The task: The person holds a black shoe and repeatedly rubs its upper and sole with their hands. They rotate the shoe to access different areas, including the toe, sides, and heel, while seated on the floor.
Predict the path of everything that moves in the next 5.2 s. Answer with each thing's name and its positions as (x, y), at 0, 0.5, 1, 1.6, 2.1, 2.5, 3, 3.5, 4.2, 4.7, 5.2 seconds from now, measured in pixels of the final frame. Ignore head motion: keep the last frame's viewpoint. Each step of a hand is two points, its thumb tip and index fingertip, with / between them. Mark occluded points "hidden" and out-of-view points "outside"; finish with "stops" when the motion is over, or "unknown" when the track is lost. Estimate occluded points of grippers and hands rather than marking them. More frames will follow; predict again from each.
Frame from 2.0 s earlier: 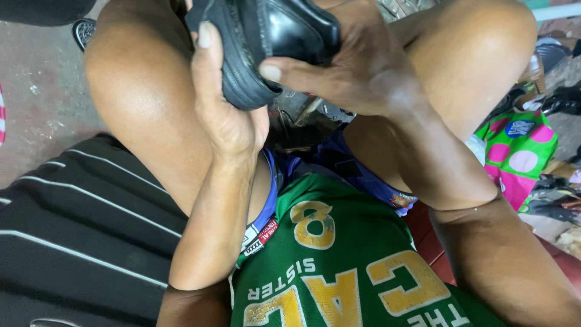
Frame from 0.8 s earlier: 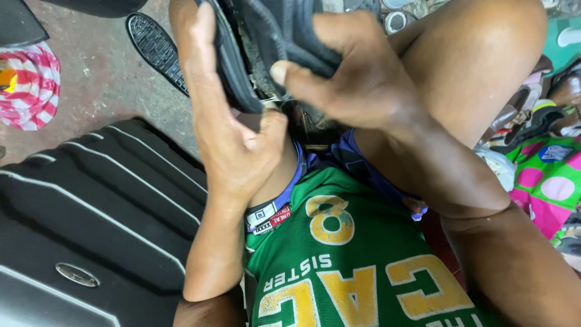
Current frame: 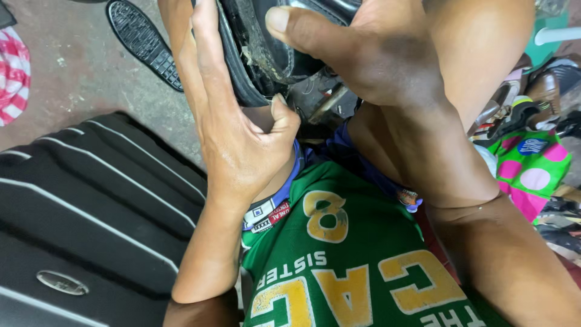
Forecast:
black leather lace-up shoe: (272, 44) (275, 43) (278, 48) (270, 50) (201, 28) (200, 57) (225, 68) (201, 79) (165, 84) (178, 76) (172, 82)
left hand: (271, 112)/(206, 29) (267, 109)/(209, 26) (280, 103)/(214, 25) (273, 105)/(212, 29) (280, 107)/(162, 40) (241, 175)/(240, 117) (232, 149)/(215, 130) (237, 122)/(229, 116) (243, 128)/(226, 124) (248, 140)/(235, 128) (260, 129)/(246, 129)
right hand: (286, 24)/outside (282, 57)/(293, 50) (282, 72)/(289, 50) (289, 94)/(286, 36) (242, 149)/(238, 59) (286, 80)/(278, 3) (266, 132)/(285, 33) (263, 139)/(257, 59) (255, 105)/(242, 42) (255, 98)/(251, 48) (259, 64)/(249, 37)

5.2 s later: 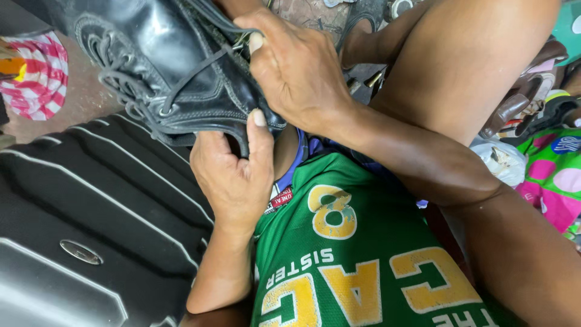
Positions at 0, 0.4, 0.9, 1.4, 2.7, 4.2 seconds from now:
black leather lace-up shoe: (171, 69) (171, 68) (185, 69) (183, 70) (172, 74) (175, 79)
left hand: (259, 116)/(246, 117) (250, 105)/(244, 108) (277, 114)/(261, 104) (224, 121)/(217, 92) (259, 127)/(260, 121) (229, 123)/(239, 113)
right hand: (257, 49)/(247, 22) (249, 66)/(234, 30) (278, 40)/(235, 41) (264, 81)/(222, 30) (277, 117)/(264, 52) (275, 89)/(262, 58)

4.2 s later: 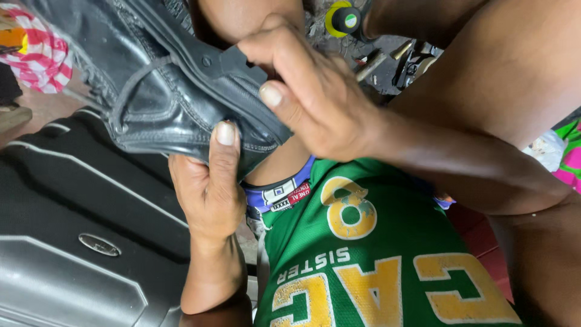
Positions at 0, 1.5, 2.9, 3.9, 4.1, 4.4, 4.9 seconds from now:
black leather lace-up shoe: (159, 82) (210, 107) (208, 114) (217, 126) (222, 118) (235, 140) (270, 174)
left hand: (226, 126)/(238, 112) (325, 180)/(310, 155) (276, 132)/(105, 74) (286, 131)/(117, 86) (289, 127)/(130, 78) (276, 150)/(240, 108) (300, 179)/(259, 141)
right hand: (275, 86)/(257, 51) (267, 128)/(264, 72) (257, 150)/(238, 61) (279, 138)/(255, 77) (278, 125)/(259, 78) (282, 131)/(257, 84) (278, 144)/(248, 101)

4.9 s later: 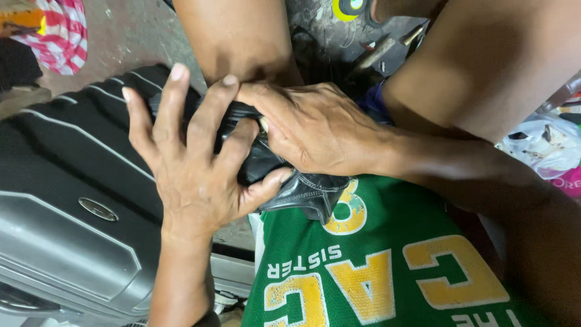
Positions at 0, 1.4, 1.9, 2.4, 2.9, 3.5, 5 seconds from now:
black leather lace-up shoe: (259, 159) (245, 164) (258, 173) (269, 165) (274, 86) (273, 52) outside
left hand: (288, 164)/(248, 126) (261, 165)/(176, 104) (255, 160)/(194, 104) (265, 154)/(207, 99) (213, 188)/(216, 168) (272, 124)/(274, 88) (99, 43)/(113, 45)
right hand: (268, 130)/(237, 85) (256, 146)/(234, 110) (255, 138)/(245, 111) (267, 118)/(225, 98) (307, 17)/outside (297, 18)/outside (365, 56)/(333, 16)

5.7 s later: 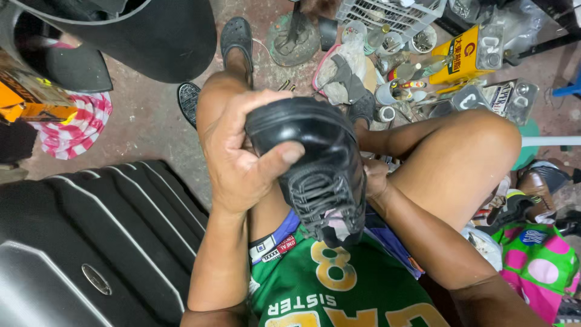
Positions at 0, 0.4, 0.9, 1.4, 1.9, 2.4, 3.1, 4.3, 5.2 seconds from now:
black leather lace-up shoe: (313, 163) (308, 116) (351, 137) (317, 156) (302, 166) (312, 161) (317, 157) (321, 163) (314, 157)
left hand: (302, 149)/(281, 104) (224, 62)/(219, 39) (278, 163)/(284, 154) (330, 176)/(327, 160) (306, 188)/(303, 175) (322, 170)/(314, 154) (321, 167)/(315, 158) (321, 170)/(314, 159) (323, 198)/(309, 190)
right hand: (358, 162)/(310, 141) (428, 125)/(331, 130) (418, 128)/(391, 114) (343, 134)/(331, 132) (315, 198)/(339, 147) (319, 193)/(355, 144) (340, 181)/(361, 135) (341, 171)/(358, 128) (329, 198)/(353, 160)

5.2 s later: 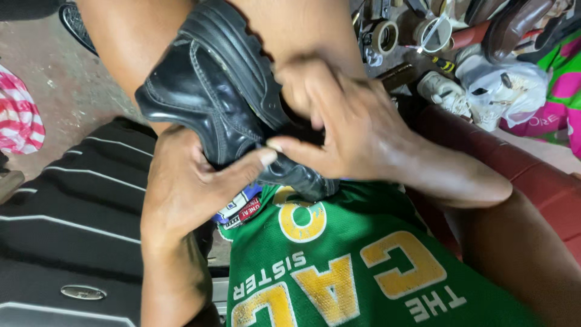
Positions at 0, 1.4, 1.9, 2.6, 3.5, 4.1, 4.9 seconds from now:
black leather lace-up shoe: (231, 102) (228, 104) (224, 107) (217, 107) (210, 101) (219, 106) (234, 126)
left hand: (267, 153)/(248, 148) (252, 131)/(249, 127) (246, 132)/(252, 125) (258, 146)/(257, 125) (249, 138)/(242, 109) (234, 144)/(247, 124) (243, 142)/(239, 117)
right hand: (277, 147)/(291, 78) (293, 126)/(290, 106) (285, 138)/(289, 115) (292, 135)/(282, 109) (284, 141)/(286, 113) (263, 103)/(262, 30) (264, 115)/(268, 41)

